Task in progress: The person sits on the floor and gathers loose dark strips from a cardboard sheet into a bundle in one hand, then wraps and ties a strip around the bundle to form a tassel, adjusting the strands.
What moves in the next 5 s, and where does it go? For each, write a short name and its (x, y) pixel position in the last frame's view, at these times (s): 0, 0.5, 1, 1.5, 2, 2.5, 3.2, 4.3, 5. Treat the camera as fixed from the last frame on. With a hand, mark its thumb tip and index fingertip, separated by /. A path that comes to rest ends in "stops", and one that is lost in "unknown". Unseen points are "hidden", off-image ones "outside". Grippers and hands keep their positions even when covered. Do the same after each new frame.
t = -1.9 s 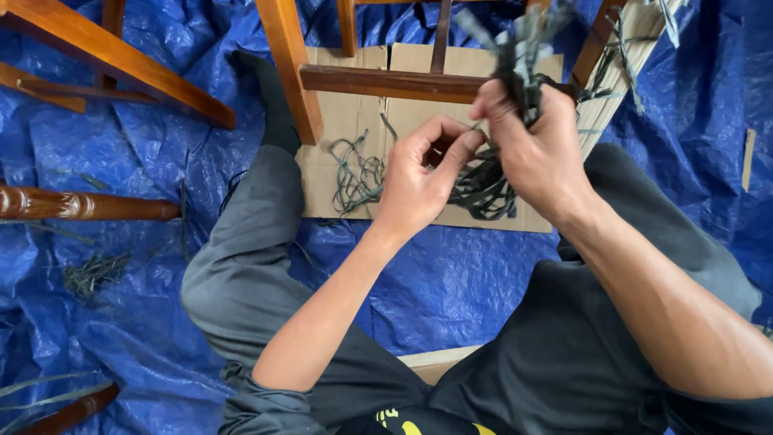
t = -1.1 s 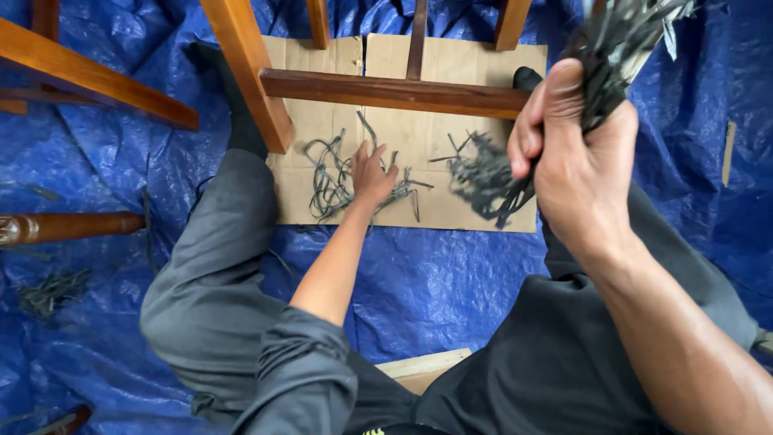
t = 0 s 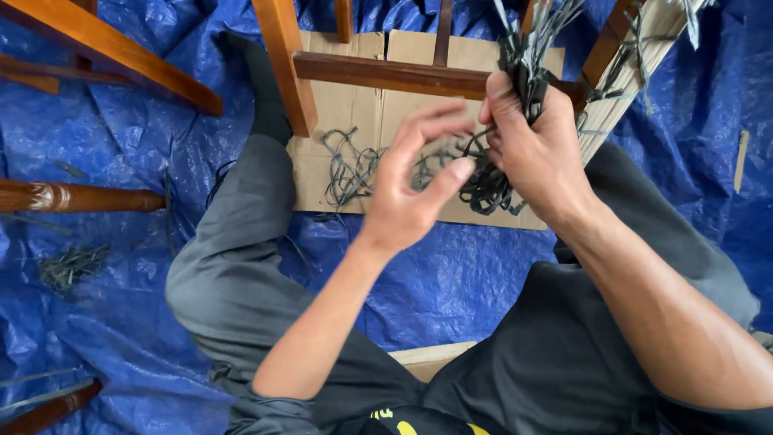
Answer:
bundle of dark strips: (517, 115) (530, 146) (530, 135) (499, 129) (487, 139) (492, 124) (483, 108) (501, 121) (476, 127)
wide dark strip: hidden hidden hidden (387, 154) (410, 129) (429, 146) (413, 173) (373, 156) (400, 159)
left hand: (468, 166)/(465, 132) (502, 209)/(492, 204) (401, 207)/(402, 193) (388, 170)/(388, 163) (405, 153)/(409, 145) (426, 172)/(424, 165) (426, 175)/(423, 166) (384, 143)/(389, 140) (429, 135)/(437, 137)
right hand: (492, 82)/(487, 117) (540, 71)/(524, 119) (530, 54)/(526, 120) (477, 80)/(480, 121) (448, 110)/(452, 120) (449, 102)/(455, 109) (442, 117)/(472, 94) (469, 88)/(464, 113) (442, 112)/(455, 120)

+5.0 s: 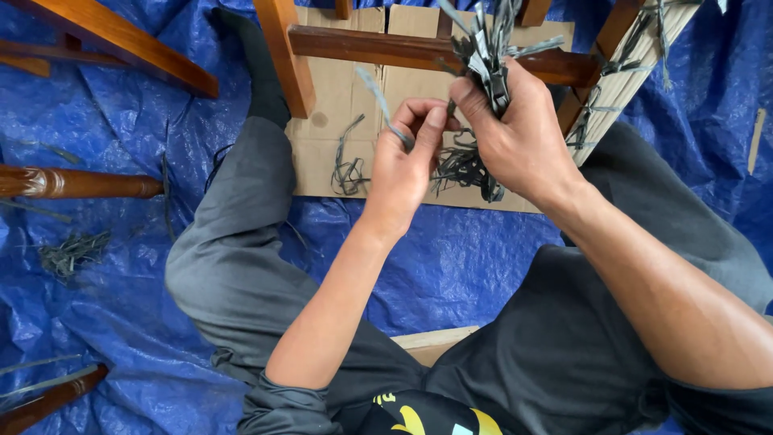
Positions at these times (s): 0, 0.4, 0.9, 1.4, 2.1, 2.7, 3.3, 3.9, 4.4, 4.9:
bundle of dark strips: (489, 103) (483, 104) (475, 111) (470, 115) (565, 107) (539, 107) (495, 126) (490, 115) (608, 85) (595, 102)
wide dark strip: (408, 139) (445, 122) (451, 127) hidden hidden hidden hidden hidden hidden hidden
crinkled dark strip: (345, 166) (345, 166) (345, 166) (345, 166) (345, 166) (351, 164) (426, 116) (443, 130) hidden hidden
left hand: (439, 113)/(446, 115) (460, 134)/(466, 168) (453, 129)/(473, 150) (451, 138)/(460, 162) (429, 186)/(428, 175) (349, 168)/(347, 160) (421, 128)/(419, 112) (436, 140)/(436, 127) (417, 193)/(417, 185) (426, 150)/(415, 134)
right hand: (453, 87)/(467, 95) (457, 89)/(457, 94) (461, 99)/(436, 105) (434, 129)/(442, 118) (584, 10)/(565, 50) (524, 33)/(515, 79) (455, 100)/(468, 115) (452, 109)/(442, 102) (636, 18)/(604, 60) (612, 26)/(579, 78)

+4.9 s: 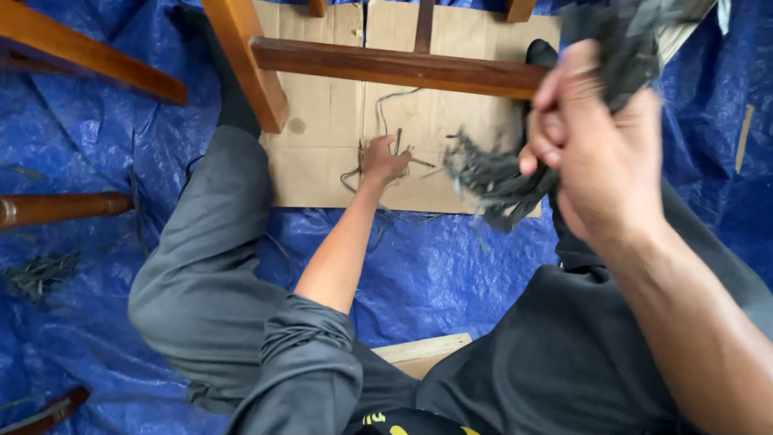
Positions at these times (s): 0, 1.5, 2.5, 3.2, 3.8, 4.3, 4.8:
bundle of dark strips: (574, 127) (564, 103) (570, 114) (507, 138) (524, 115) (558, 115) (530, 129)
thin dark strip: (356, 169) (356, 169) (394, 154) (385, 100) (469, 157) hidden hidden
thin dark strip: hidden hidden hidden hidden (339, 188) (365, 185) (369, 137)
left hand: (407, 151)/(395, 135) (412, 195)/(418, 189) (383, 173)/(390, 165) (390, 130)/(389, 102) (448, 167)/(467, 151) (367, 165)/(365, 154) (370, 149)/(370, 131)
right hand: (591, 46)/(557, 99) (554, 50)/(529, 103) (558, 47)/(533, 92) (479, 86)/(472, 112) (505, 59)/(491, 84) (583, 19)/(551, 69) (507, 54)/(520, 104)

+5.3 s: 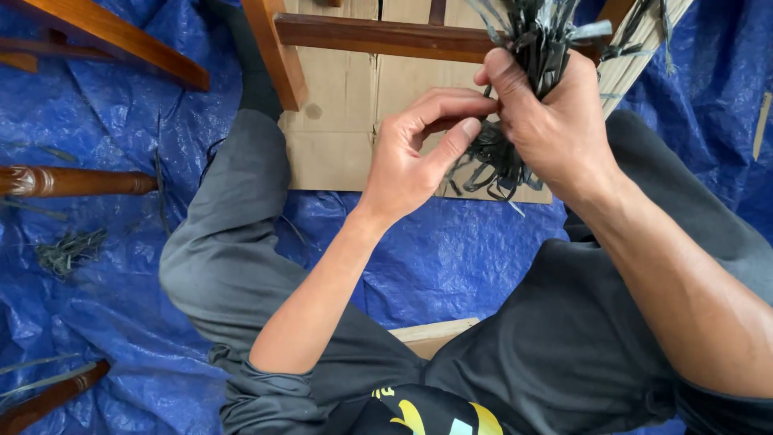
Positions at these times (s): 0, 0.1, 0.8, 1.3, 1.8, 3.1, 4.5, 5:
bundle of dark strips: (525, 97) (530, 97) (537, 94) (482, 125) (319, 130) (370, 74) (375, 20) (371, 41)
long dark strip: hidden hidden hidden hidden (419, 175) (430, 160) (404, 68) (395, 45)
left hand: (473, 126)/(487, 116) (478, 133)/(484, 120) (457, 116)/(439, 47) (468, 186)/(457, 199) (328, 151)/(335, 178) (386, 103)/(372, 87) (380, 29)/(374, 6) (371, 49)/(370, 32)
right hand: (487, 58)/(484, 79) (495, 51)/(489, 82) (526, 23)/(513, 72) outside/(517, 24) (428, 169)/(435, 144) (410, 105)/(410, 117) (406, 42)/(395, 68) (415, 36)/(412, 53)

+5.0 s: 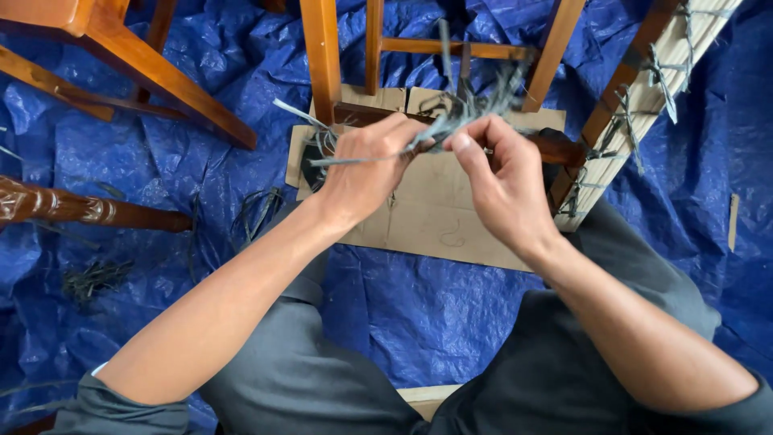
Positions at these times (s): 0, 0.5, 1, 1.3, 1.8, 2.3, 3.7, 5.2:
bundle of dark strips: (423, 139) (434, 159) (436, 165) (418, 137) (376, 110) (379, 115) (434, 171) (467, 130)
long dark strip: (444, 145) (448, 130) (445, 141) (429, 139) (401, 137) (402, 143) (441, 146) (450, 117)
left hand: (422, 145)/(422, 133) (452, 174)/(442, 148) (464, 185)/(453, 142) (450, 153)/(429, 135) (390, 94)/(384, 119) (395, 93)/(392, 102) (441, 157)/(441, 147) (446, 111)/(446, 106)
right hand: (458, 140)/(454, 150) (442, 102)/(450, 107) (436, 132)/(439, 139) (484, 50)/(486, 43) (397, 196)/(403, 172) (413, 160)/(411, 170) (442, 122)/(444, 143) (463, 115)/(464, 115)

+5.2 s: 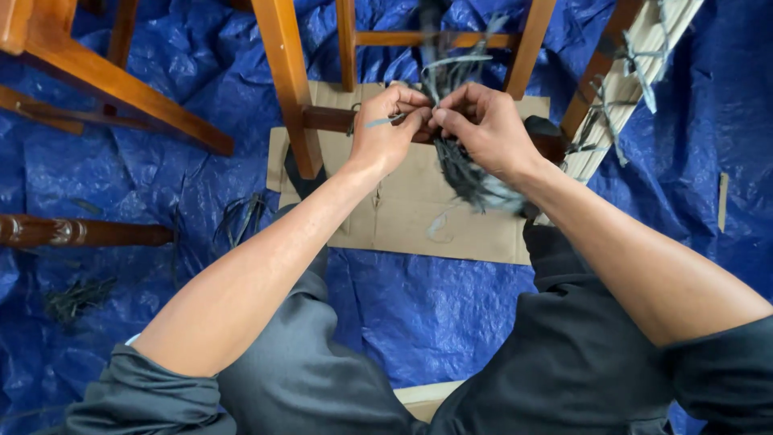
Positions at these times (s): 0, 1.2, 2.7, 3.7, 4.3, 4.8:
bundle of dark strips: (447, 127) (428, 127) (436, 135) (426, 119) (428, 138) (426, 138)
long dark strip: (429, 115) (431, 113) (446, 115) (430, 101) (441, 114) (432, 95)
left hand: (425, 109)/(425, 104) (435, 123)/(415, 88) (425, 99)/(433, 123) (392, 81)/(393, 89) (441, 106)/(433, 105) (436, 101)/(425, 92)
right hand: (441, 113)/(443, 112) (442, 108)/(436, 114) (435, 118)/(446, 108) (457, 78)/(466, 81) (433, 99)/(439, 106) (432, 108)/(432, 113)

